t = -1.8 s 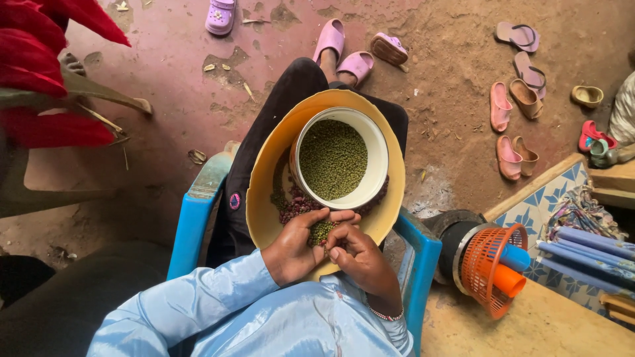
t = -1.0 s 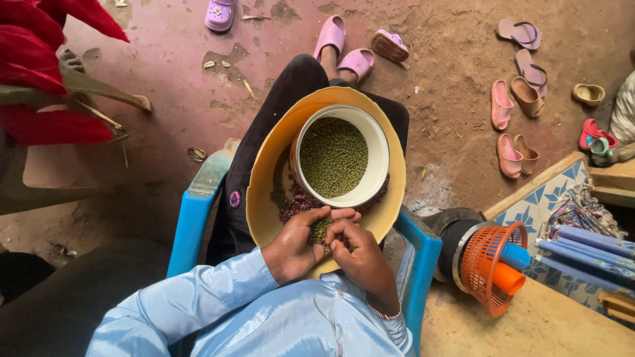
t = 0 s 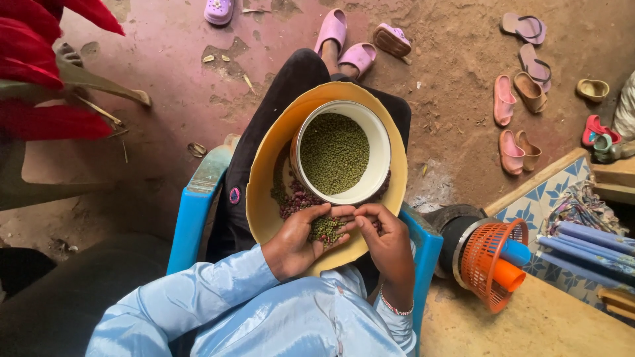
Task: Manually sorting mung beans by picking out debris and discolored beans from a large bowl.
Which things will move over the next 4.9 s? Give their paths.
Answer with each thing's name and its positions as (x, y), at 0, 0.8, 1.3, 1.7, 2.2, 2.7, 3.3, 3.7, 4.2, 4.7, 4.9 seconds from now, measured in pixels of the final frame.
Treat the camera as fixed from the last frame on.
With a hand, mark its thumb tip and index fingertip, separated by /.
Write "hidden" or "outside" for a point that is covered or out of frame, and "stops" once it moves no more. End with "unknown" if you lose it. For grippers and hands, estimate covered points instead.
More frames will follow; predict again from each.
handful of green mung beans: (325, 229) (319, 230) (316, 225) stops
left hand: (325, 204)/(350, 207) (325, 201)/(331, 220) (333, 194)/(348, 206) (321, 208)/(344, 212) (318, 200)/(326, 206) stops
right hand: (351, 217)/(348, 214) (325, 236)/(323, 227) (313, 238)/(312, 232) (317, 245)/(323, 232) (313, 234)/(317, 230) (312, 238)/(314, 229) (321, 233)/(321, 231) (323, 229)/(313, 229) (315, 237)/(312, 229) (324, 230)/(328, 232) (331, 228)/(327, 229)

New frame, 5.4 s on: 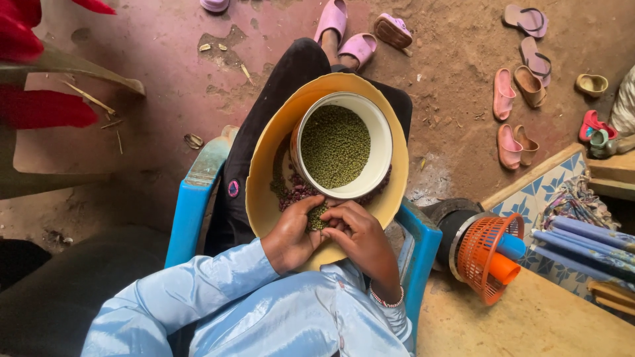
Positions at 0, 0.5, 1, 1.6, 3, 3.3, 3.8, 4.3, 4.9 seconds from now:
right hand: (321, 230)/(321, 217) (321, 229)/(318, 223) (331, 224)/(330, 218) (331, 217)/(332, 204) (321, 215)/(322, 207) (323, 219)/(331, 217) (322, 219)/(324, 217) (324, 234)/(322, 224) (340, 226)/(337, 224)

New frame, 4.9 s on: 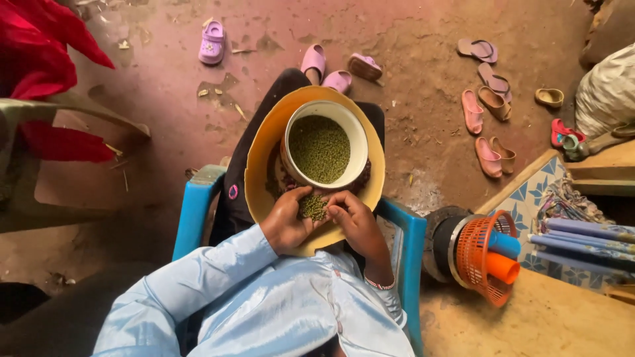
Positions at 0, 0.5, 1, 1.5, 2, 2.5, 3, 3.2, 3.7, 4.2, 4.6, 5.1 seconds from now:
left hand: (309, 185)/(319, 190) (310, 186)/(322, 190) (313, 186)/(331, 188) (314, 186)/(332, 189) (303, 188)/(312, 190) (306, 189)/(310, 194) (308, 184)/(327, 187) (311, 188)/(334, 191) (313, 189)/(323, 195) (335, 126)/(346, 118) (333, 135)/(340, 122) (314, 140)/(323, 133)
right hand: (329, 206)/(327, 207) (346, 194)/(342, 191) (359, 185)/(357, 183) (361, 187)/(353, 191) (301, 206)/(300, 194) (300, 207)/(299, 202) (368, 177)/(366, 176) (365, 177)/(363, 174) (357, 178)/(355, 175) stops

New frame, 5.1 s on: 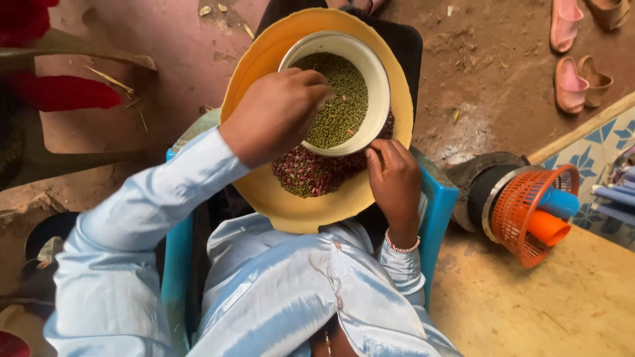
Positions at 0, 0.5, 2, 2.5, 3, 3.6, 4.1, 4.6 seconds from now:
handful of mixed green and red beans: hidden hidden hidden hidden hidden (325, 195) (316, 184) (319, 177)
left hand: (314, 102)/(328, 91) (297, 95)/(297, 104) (347, 128)/(347, 127) (309, 182)/(309, 182) (310, 197)/(297, 165) (334, 178)/(331, 188) (327, 167)/(341, 180) (312, 155)/(323, 161)
right hand: (369, 153)/(372, 149) (360, 159)/(362, 158) (357, 157)/(362, 157) (355, 159)/(362, 161) (354, 159)/(363, 163) (356, 158)/(365, 165) (358, 157)/(365, 165) (336, 170)/(333, 163)

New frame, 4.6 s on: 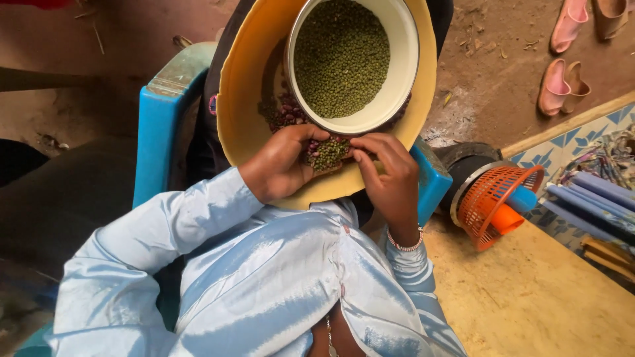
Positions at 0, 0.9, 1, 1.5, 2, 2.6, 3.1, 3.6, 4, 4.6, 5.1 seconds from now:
handful of mixed green and red beans: (328, 153) (325, 163) (324, 162) (319, 160) (321, 155) (316, 164) (319, 165) (321, 164) (320, 163) (318, 161) (313, 159)
left hand: (327, 128)/(334, 135) (327, 138)/(342, 147) (327, 136)/(342, 147) (326, 131)/(334, 146) (333, 133)/(336, 149) (331, 136)/(340, 150) (330, 137)/(341, 149) (332, 139)/(352, 147) (329, 138)/(352, 144) (325, 132)/(335, 149) (324, 128)/(328, 156)
right hand: (356, 151)/(354, 143) (338, 153)/(340, 140) (324, 159)/(335, 142) (328, 152)/(335, 144) (312, 158)/(331, 144) (324, 151)/(331, 148) (331, 156)/(332, 156) (347, 190)/(347, 180) (373, 184)/(367, 183) (329, 183)/(333, 173) (322, 173)/(321, 169)

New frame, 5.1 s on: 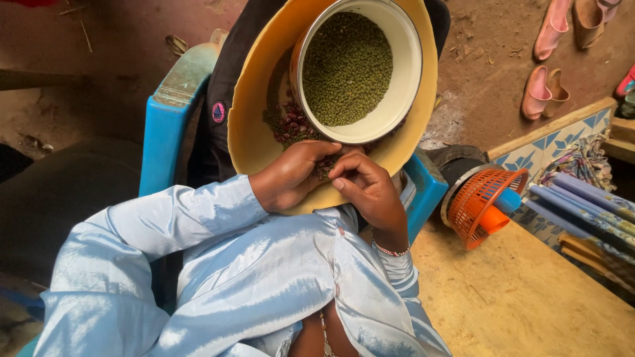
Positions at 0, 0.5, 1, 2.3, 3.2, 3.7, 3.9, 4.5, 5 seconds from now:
handful of mixed green and red beans: (324, 168) (326, 166) (325, 162) (324, 172) (337, 168) (337, 167) (336, 167) (334, 167) (332, 163)
left hand: (334, 138)/(339, 165) (340, 137)/(340, 145) (334, 133)/(342, 147) (337, 140)/(344, 155) (337, 140)/(358, 150) (339, 139)/(361, 148) (338, 139)/(360, 147) (347, 143)/(359, 147) (336, 141)/(354, 149)
right hand: (332, 181)/(331, 177) (338, 172)/(334, 166) (314, 169)/(331, 149) (325, 172)/(331, 165) (382, 202)/(369, 195) (378, 195)/(364, 194) (378, 193)/(362, 193) (369, 195)/(359, 185) (378, 140)/(373, 138)

